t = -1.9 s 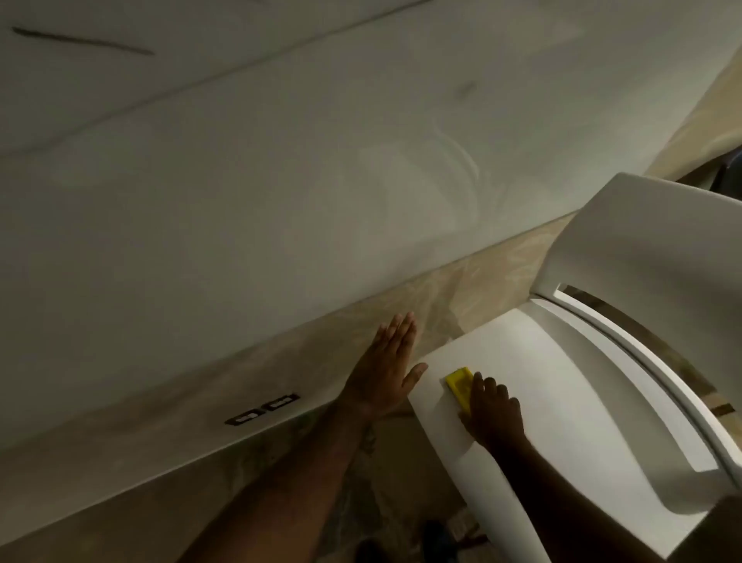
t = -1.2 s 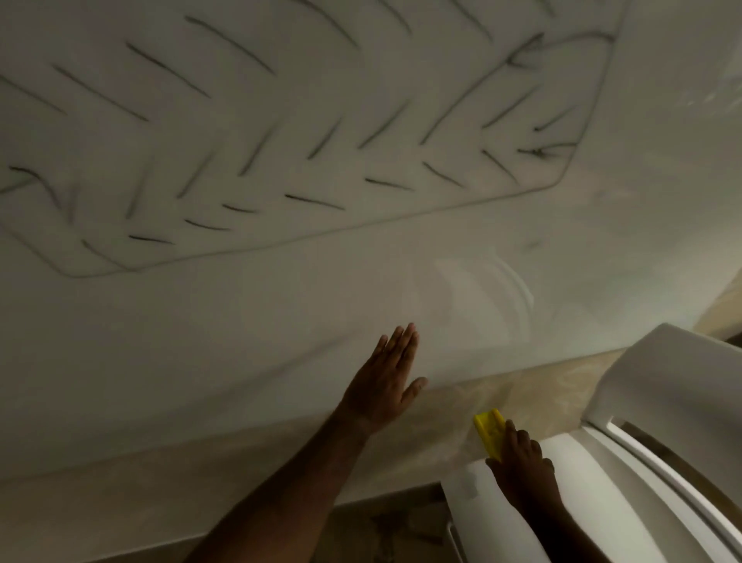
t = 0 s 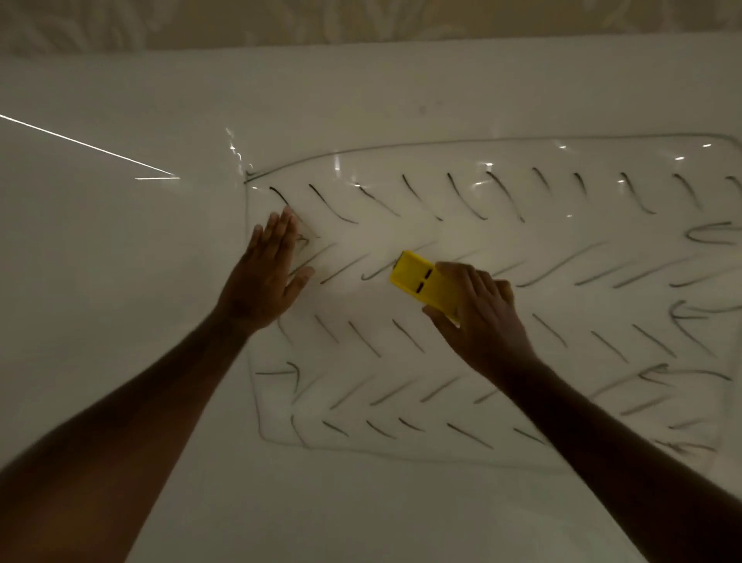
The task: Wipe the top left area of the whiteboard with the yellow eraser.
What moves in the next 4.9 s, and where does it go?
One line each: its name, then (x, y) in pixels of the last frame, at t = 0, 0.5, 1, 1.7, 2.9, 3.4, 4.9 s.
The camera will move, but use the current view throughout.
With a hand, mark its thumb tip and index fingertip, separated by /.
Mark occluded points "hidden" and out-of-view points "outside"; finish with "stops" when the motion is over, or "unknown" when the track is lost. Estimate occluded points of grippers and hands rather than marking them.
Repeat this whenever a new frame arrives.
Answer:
yellow whiteboard eraser: (427, 284) (322, 180) (267, 175) (263, 202) (266, 225) (333, 150) (412, 199)
left hand: (305, 266)/(285, 219) (248, 229)/(216, 181) (230, 219)/(215, 182) (225, 220)/(206, 183) (218, 220)/(205, 185) (233, 201)/(217, 164) (358, 180)/(348, 139)
right hand: (426, 303)/(441, 265) (328, 202)/(340, 165) (275, 200)/(278, 160) (279, 218)/(272, 176) (283, 239)/(275, 202) (337, 177)/(346, 134) (421, 218)/(426, 178)

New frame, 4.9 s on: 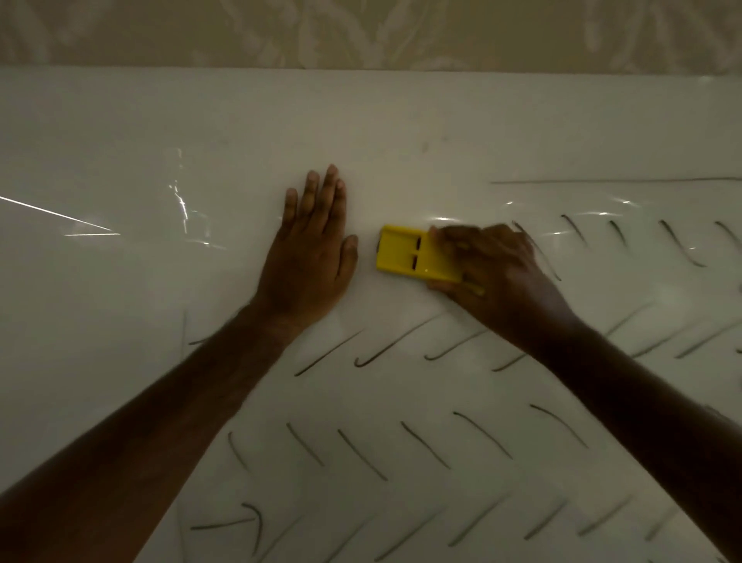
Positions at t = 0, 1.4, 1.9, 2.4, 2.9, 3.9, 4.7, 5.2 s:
yellow whiteboard eraser: (422, 255) (512, 274) (517, 210) (564, 163) (612, 250) (615, 176) (646, 218) (693, 162)
left hand: (347, 232)/(332, 180) (404, 223)/(386, 171) (431, 220)/(414, 168) (457, 228)/(437, 174) (470, 232)/(451, 179) (526, 225)/(507, 171) (541, 218)/(525, 166) (562, 217)/(554, 167)
right hand: (436, 279)/(440, 228) (528, 298)/(530, 257) (533, 244)/(539, 194) (574, 193)/(586, 142) (631, 267)/(632, 219) (624, 213)/(634, 162) (668, 251)/(671, 201) (708, 189)/(715, 137)

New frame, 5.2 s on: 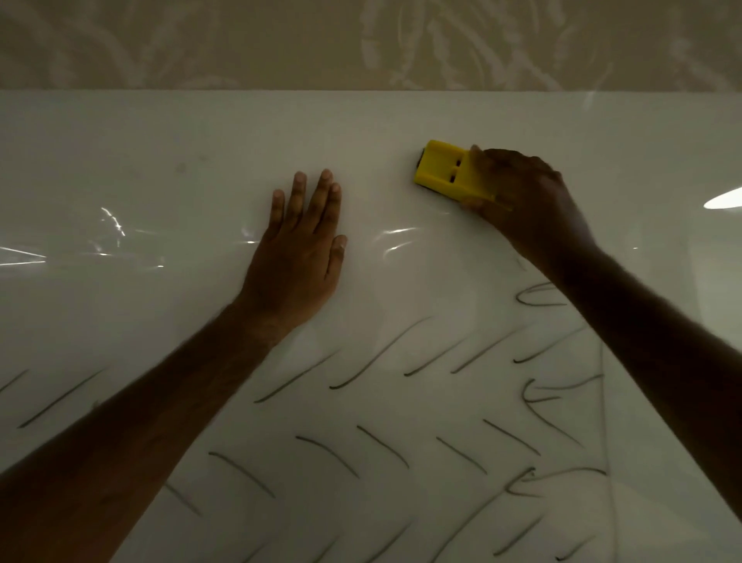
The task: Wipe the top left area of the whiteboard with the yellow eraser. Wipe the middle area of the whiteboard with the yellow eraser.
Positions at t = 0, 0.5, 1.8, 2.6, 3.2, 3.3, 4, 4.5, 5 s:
yellow whiteboard eraser: (458, 173) (518, 221) (585, 238) (590, 228) (592, 266) (575, 251) (543, 260) (594, 318) (544, 357)
left hand: (335, 233)/(326, 183) (342, 234)/(333, 182) (396, 231)/(389, 179) (402, 234)/(398, 180) stops
right hand: (469, 199)/(477, 149) (530, 243)/(536, 191) (592, 268)/(610, 222) (601, 255)/(618, 212) (600, 296)/(618, 251) (575, 282)/(594, 236) (548, 292)/(569, 245) (602, 346)/(621, 295) (558, 392)/(562, 336)

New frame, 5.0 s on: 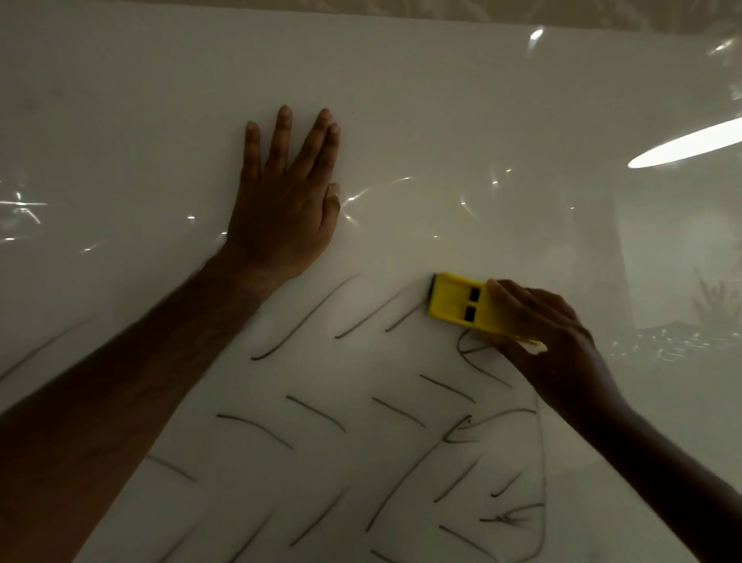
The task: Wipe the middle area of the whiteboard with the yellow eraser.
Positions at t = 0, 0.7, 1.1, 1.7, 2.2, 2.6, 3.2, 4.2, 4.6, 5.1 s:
yellow whiteboard eraser: (477, 306) (456, 330) (408, 258) (382, 255) (419, 260) (375, 333) (329, 349) (236, 277) (254, 366) (130, 369)
left hand: (325, 181)/(321, 122) (327, 183)/(323, 124) (327, 183)/(323, 122) (325, 183)/(325, 124) (274, 195)/(282, 141) (207, 216)/(207, 158) (186, 227)/(188, 166) (133, 222)/(125, 159) (64, 235)/(68, 171) (5, 234)/(11, 168)
right hand: (490, 340)/(494, 285) (478, 349)/(476, 299) (427, 291)/(430, 242) (405, 282)/(404, 233) (441, 285)/(439, 233) (398, 352)/(388, 303) (354, 368)/(342, 317) (260, 308)/(255, 246) (283, 387)/(259, 332) (174, 393)/(150, 335)

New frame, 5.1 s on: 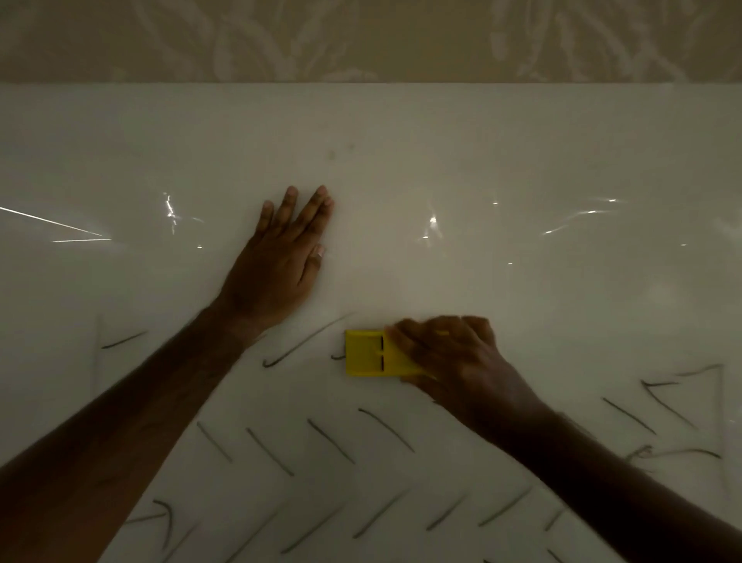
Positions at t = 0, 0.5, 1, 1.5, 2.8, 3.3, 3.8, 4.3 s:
yellow whiteboard eraser: (386, 353) (355, 305) (381, 293) (352, 328) (241, 337) (216, 361) (147, 410) (100, 400)
left hand: (309, 245)/(316, 200) (272, 244)/(272, 198) (206, 240)/(197, 192) (176, 243)/(172, 195) (131, 246)/(139, 199) (93, 258)/(103, 213) (78, 272)/(77, 225) (71, 278)/(67, 232)
right hand: (414, 377)/(403, 330) (372, 330)/(370, 279) (383, 322)/(389, 271) (367, 354)/(367, 302) (253, 357)/(246, 307) (238, 383)/(225, 334) (184, 416)/(161, 373) (140, 408)/(107, 368)

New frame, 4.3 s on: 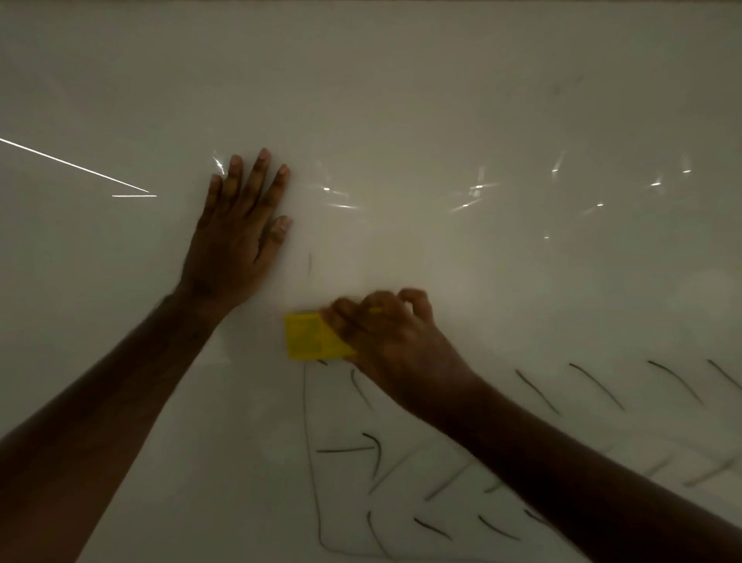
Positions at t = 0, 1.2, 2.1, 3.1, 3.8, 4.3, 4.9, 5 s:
yellow whiteboard eraser: (325, 335) (339, 330) (362, 420) (457, 379) (514, 404) (579, 357) (641, 362) (666, 413)
left hand: (280, 215)/(274, 167) (271, 221)/(266, 174) (271, 243)/(260, 196) (358, 274)/(352, 226) (423, 253)/(418, 203) (465, 257)/(453, 206) (542, 257)/(524, 204) (547, 258)/(531, 204)
right hand: (355, 347)/(334, 305) (365, 346)/(350, 302) (398, 408)/(375, 379) (490, 405)/(477, 362) (542, 423)/(529, 379) (605, 391)/(602, 344) (667, 398)/(669, 351) (691, 437)/(684, 389)

